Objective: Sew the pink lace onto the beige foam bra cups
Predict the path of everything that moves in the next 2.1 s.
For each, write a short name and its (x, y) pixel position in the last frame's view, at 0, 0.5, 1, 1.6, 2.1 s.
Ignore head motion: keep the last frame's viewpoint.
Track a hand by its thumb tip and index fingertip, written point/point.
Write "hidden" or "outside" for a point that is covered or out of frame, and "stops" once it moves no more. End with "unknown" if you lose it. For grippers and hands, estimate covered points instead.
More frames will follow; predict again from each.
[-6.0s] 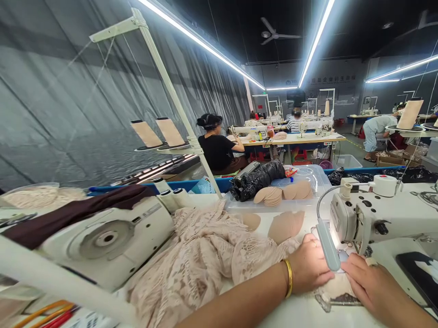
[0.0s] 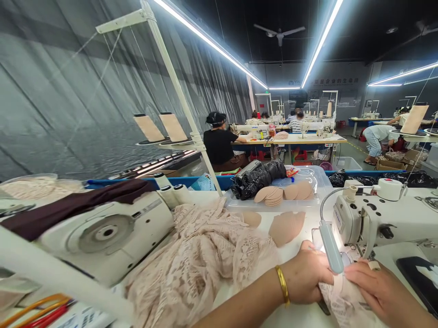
beige bra cup with pink lace: (342, 293) (316, 317) outside outside outside
left hand: (342, 302)/(333, 302) (305, 281)/(314, 292) outside/(319, 301) outside outside
right hand: (359, 284)/(342, 284) outside/(349, 282) outside outside outside

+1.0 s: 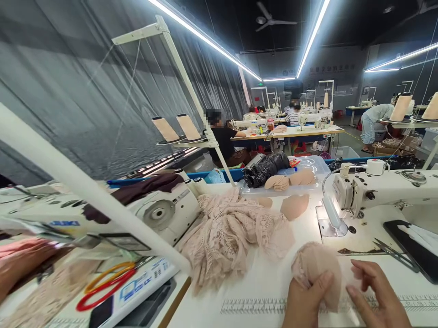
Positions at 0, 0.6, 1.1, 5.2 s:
beige bra cup with pink lace: (318, 272) (323, 281) (322, 275) (337, 268)
left hand: (330, 271)/(321, 248) (333, 275)/(330, 266) (341, 277)/(334, 270) (345, 303)/(345, 288)
right hand: (349, 286)/(349, 266) (353, 292)/(350, 305) (360, 267)/(359, 278) (349, 272)/(338, 260)

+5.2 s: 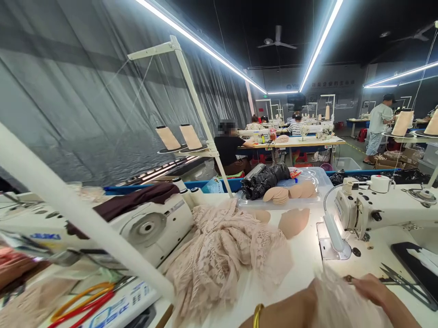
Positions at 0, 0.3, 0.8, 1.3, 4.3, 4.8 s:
beige bra cup with pink lace: (342, 302) (336, 280) (337, 275) (337, 275) (336, 261) (339, 264)
left hand: outside (330, 310)/(331, 304) (341, 304)/(331, 292) (334, 299)/(329, 292) (340, 280)/(341, 261) (332, 278)/(333, 269)
right hand: (357, 308)/(343, 291) (349, 264)/(340, 274) (357, 261)/(340, 260) (359, 263)/(340, 259) (356, 269)/(339, 255) (361, 263)/(344, 260)

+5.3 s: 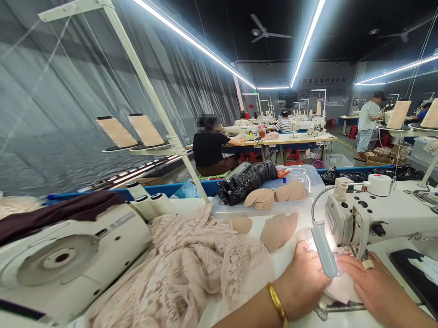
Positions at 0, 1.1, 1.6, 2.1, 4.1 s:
beige bra cup with pink lace: (335, 278) (334, 271) (323, 256) (324, 252) (317, 227)
beige bra cup with pink lace: (252, 271) (252, 271) (252, 271) (252, 271) outside
right hand: (358, 278)/(334, 263) (359, 269)/(344, 263) (360, 295)/(353, 309) (353, 281)/(339, 283) (322, 325)/outside

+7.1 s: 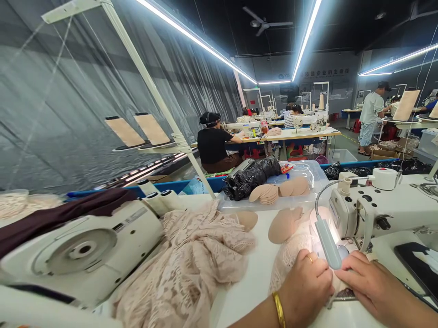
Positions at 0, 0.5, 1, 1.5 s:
beige bra cup with pink lace: (301, 260) (307, 250) (306, 248) (303, 241)
left hand: (333, 283)/(324, 288) (332, 271)/(330, 267) (332, 264)/(328, 266) (325, 253)/(323, 256)
right hand: (354, 279)/(332, 277) (355, 272)/(338, 267) (357, 274)/(340, 273) (353, 271)/(341, 273)

